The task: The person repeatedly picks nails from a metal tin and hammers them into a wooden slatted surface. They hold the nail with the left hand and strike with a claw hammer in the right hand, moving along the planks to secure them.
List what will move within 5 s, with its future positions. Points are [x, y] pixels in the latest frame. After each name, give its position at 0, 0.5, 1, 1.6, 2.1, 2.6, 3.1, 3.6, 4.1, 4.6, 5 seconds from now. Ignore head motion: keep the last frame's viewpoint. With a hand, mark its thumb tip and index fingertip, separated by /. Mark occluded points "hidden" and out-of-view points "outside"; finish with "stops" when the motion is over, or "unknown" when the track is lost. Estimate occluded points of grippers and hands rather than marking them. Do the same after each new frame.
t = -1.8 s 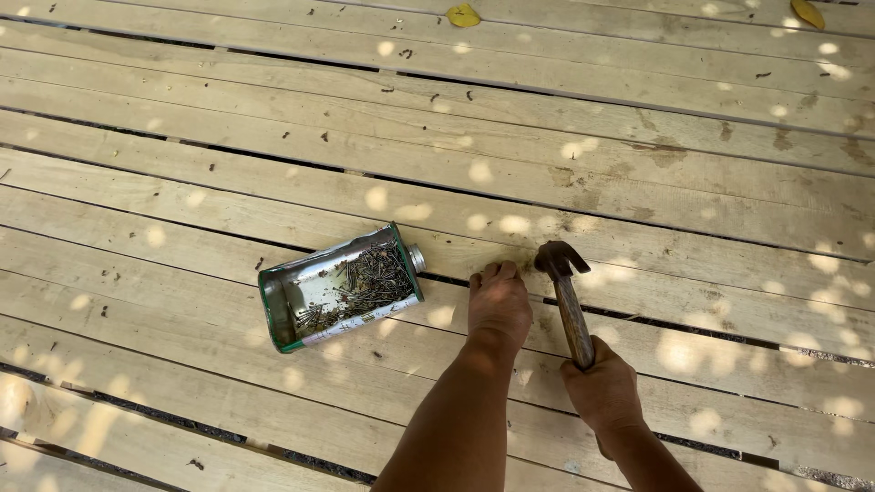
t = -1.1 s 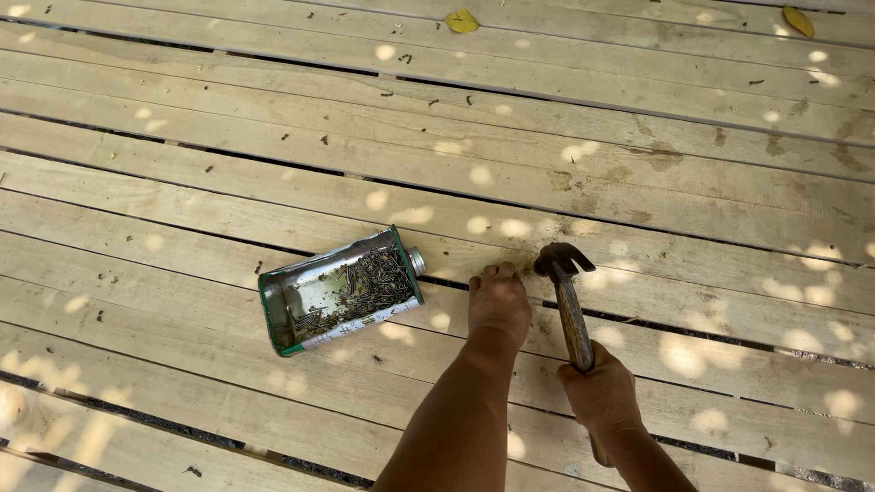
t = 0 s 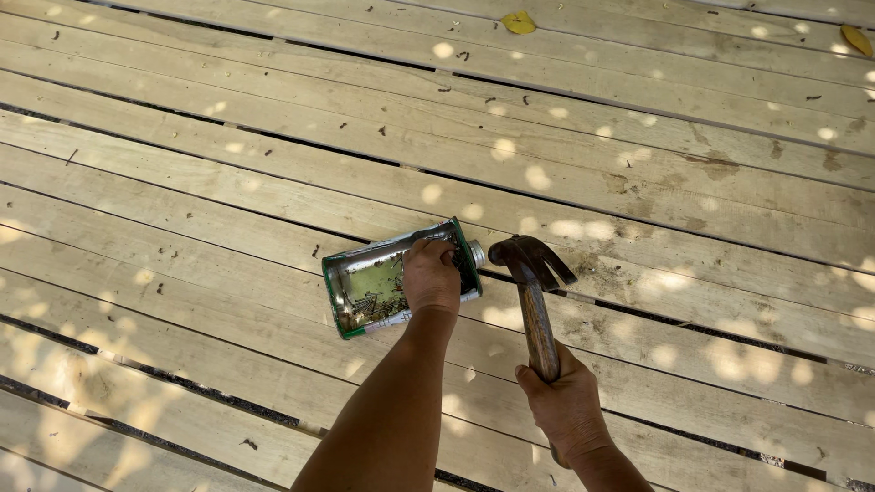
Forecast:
claw hammer with wooden handle: [533, 306] [555, 310] [591, 310] [639, 290] [631, 278] [636, 274] [622, 287] [621, 286] [628, 281] [628, 281] [618, 287]
small metal nail: hidden hidden hidden [552, 245] [561, 243] [570, 243] hidden hidden hidden hidden hidden
left hand: [447, 251]/[453, 248] [428, 269]/[426, 242] [478, 221]/[482, 216] [557, 244]/[563, 244] [561, 241]/[566, 244] [567, 245]/[571, 248] [571, 244]/[570, 245] [573, 253]/[572, 254] [571, 253]/[569, 256] stops
right hand: [519, 368]/[527, 369] [534, 370]/[543, 371] [569, 365]/[577, 364] [608, 343]/[620, 348] [597, 328]/[607, 337] [600, 324]/[612, 335] [591, 339]/[601, 345] [593, 338]/[603, 340] [595, 330]/[606, 339] [597, 330]/[605, 338] [592, 335]/[605, 339]

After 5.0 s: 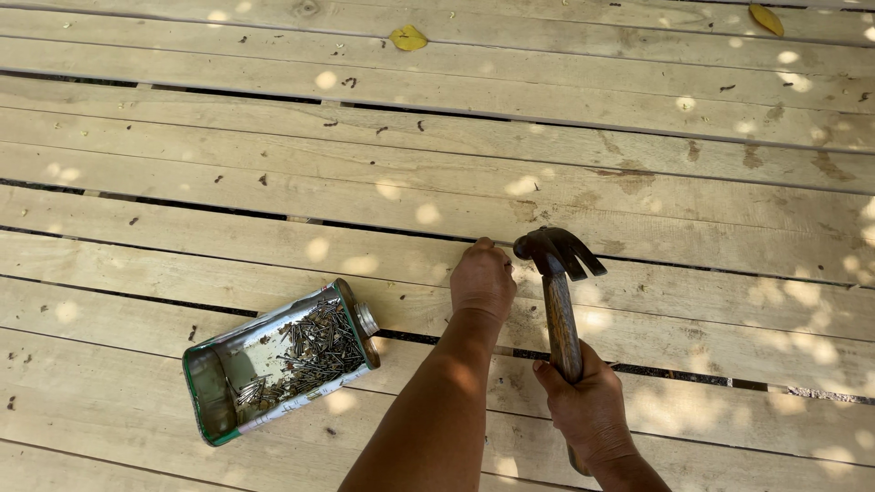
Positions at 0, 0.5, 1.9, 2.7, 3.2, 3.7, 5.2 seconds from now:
claw hammer with wooden handle: [558, 303] [554, 309] [562, 307] [537, 302] [552, 294] [537, 303] [332, 293]
green and silver metal tin of nails: [280, 361] [280, 361] [280, 361] [280, 361] [280, 361] [280, 361] [205, 324]
left hand: [507, 267]/[503, 272] [506, 266]/[503, 266] [491, 308]/[479, 289] [485, 314]/[476, 288] [486, 312]/[478, 286] [487, 309]/[481, 291] [311, 350]/[319, 302]
right hand: [535, 360]/[551, 360] [543, 372]/[553, 377] [538, 366]/[542, 357] [527, 365]/[534, 366] [532, 356]/[539, 354] [523, 365]/[529, 358] [306, 357]/[319, 360]

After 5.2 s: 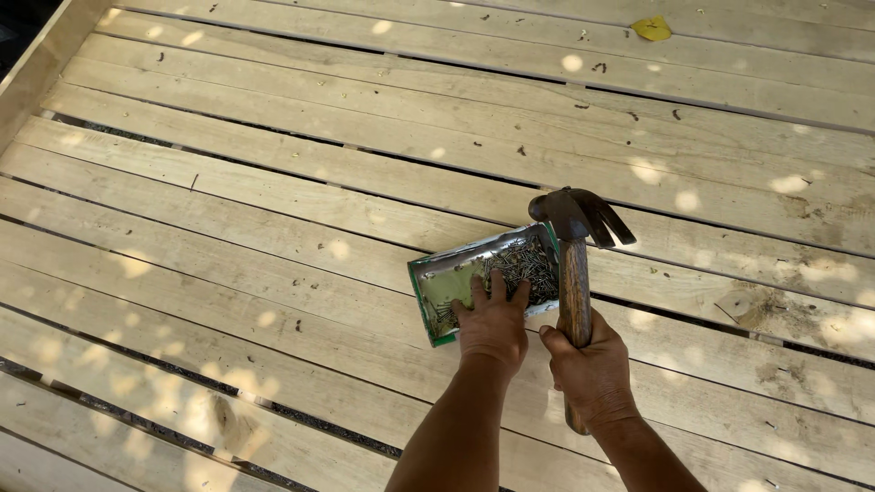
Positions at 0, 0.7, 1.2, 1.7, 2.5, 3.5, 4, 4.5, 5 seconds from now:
claw hammer with wooden handle: [574, 271] [484, 256] [514, 283] [514, 292] [520, 337] outside outside outside outside
green and silver metal tin of nails: [489, 282] [365, 246] stops
small metal nail: hidden hidden hidden hidden [391, 257] [476, 440] [483, 442] [490, 444] hidden
left hand: [513, 325]/[520, 281] [397, 252]/[389, 252] [406, 247]/[410, 237] [382, 255]/[378, 234] [396, 257]/[398, 252] [479, 444]/[485, 443] [489, 438]/[492, 440] stops
right hand: [542, 329]/[553, 333] [459, 317]/[471, 321] [483, 342]/[496, 351] [483, 351]/[498, 364] [491, 398]/[505, 411] outside outside outside outside

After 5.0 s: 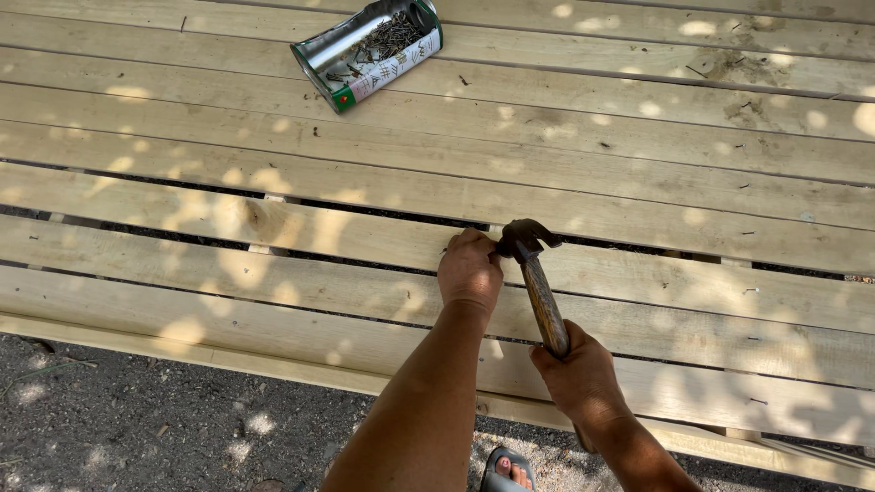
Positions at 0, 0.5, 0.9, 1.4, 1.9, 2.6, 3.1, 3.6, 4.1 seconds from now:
claw hammer with wooden handle: [537, 287] [538, 288] [535, 288] [542, 275] [536, 292] [525, 237] [469, 168] [475, 155] [470, 155]
left hand: [497, 253]/[499, 254] [471, 270]/[476, 262] [470, 270]/[468, 258] [473, 270]/[471, 260] [469, 269]/[474, 261] [455, 248]/[463, 242] [388, 126]/[388, 118] [373, 95]/[365, 86] [378, 117]/[371, 105]
right hand: [534, 349]/[543, 352] [534, 346]/[541, 343] [538, 346]/[544, 342] [540, 341]/[550, 331] [545, 350]/[555, 332] [505, 299]/[517, 303] [455, 227]/[467, 231] [454, 208]/[466, 215] [445, 209]/[458, 215]

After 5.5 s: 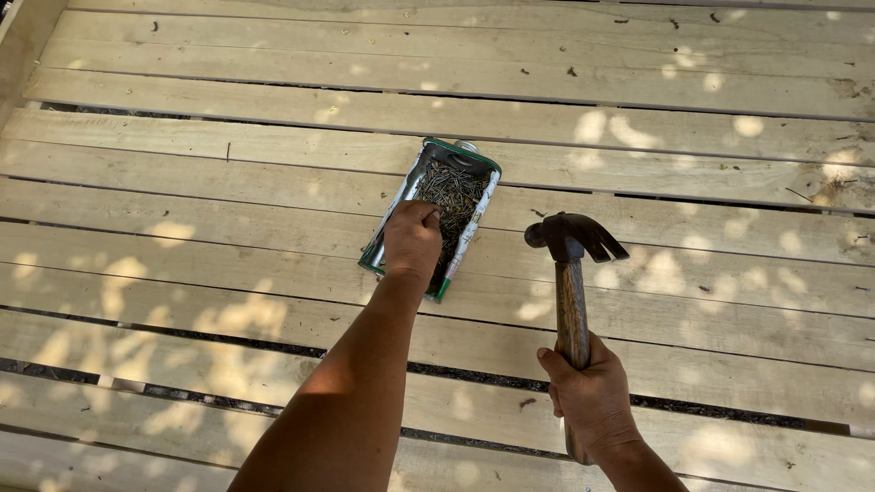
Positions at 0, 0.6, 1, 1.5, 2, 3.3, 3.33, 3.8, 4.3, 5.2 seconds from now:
claw hammer with wooden handle: [570, 290] [562, 296] [580, 305] [639, 341] [660, 377] [613, 389] [615, 390] [602, 378] [628, 374] [602, 388]
green and silver metal tin of nails: [432, 216] [417, 226] stops
small metal nail: hidden hidden hidden [509, 284] [556, 328] hidden hidden hidden hidden hidden
left hand: [434, 211]/[440, 210] [421, 228]/[431, 212] [414, 214]/[416, 205] [509, 282]/[517, 280] [559, 327]/[560, 329] [557, 332]/[558, 336] [558, 332]/[558, 336] [534, 344]/[542, 342] [535, 352]/[543, 344] [538, 352]/[542, 346]
right hand: [540, 351]/[555, 362] [534, 357]/[550, 369] [552, 367]/[567, 377] [607, 409]/[621, 419] [633, 448]/[651, 454] [619, 460]/[630, 470] [619, 459]/[630, 468] [615, 454]/[622, 456] [614, 441]/[621, 442] [608, 469]/[613, 448]

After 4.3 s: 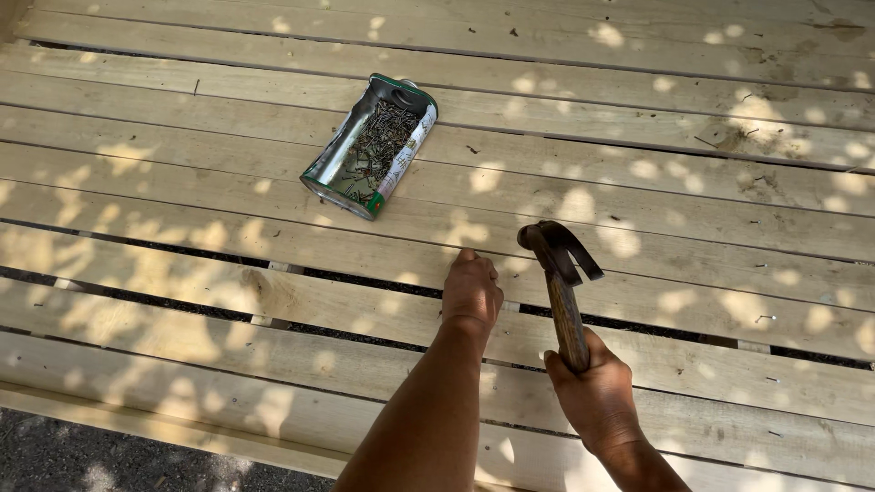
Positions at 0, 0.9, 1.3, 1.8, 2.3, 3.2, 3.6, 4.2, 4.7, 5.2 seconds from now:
claw hammer with wooden handle: [563, 301] [543, 319] [494, 265] [475, 232] [478, 236] [530, 250] [568, 269] [573, 282] [551, 280] [565, 281]
small metal nail: hidden hidden hidden hidden hidden [400, 162] [498, 241] [508, 241] hidden hidden
left hand: [486, 289]/[493, 282] [490, 292]/[495, 287] [410, 185]/[416, 178] [385, 199]/[393, 166] [383, 172]/[390, 174] [403, 159]/[408, 153] [506, 241]/[506, 241] [511, 243]/[511, 243] [515, 245]/[512, 247] [491, 248]/[495, 249]
right hand: [547, 360]/[554, 363] [542, 389]/[550, 375] [476, 323]/[484, 322] [452, 283]/[462, 290] [455, 290]/[467, 297] [503, 303]/[518, 316] [540, 323]/[550, 331] [550, 336]/[559, 347] [546, 335]/[558, 348] [547, 328]/[556, 328]

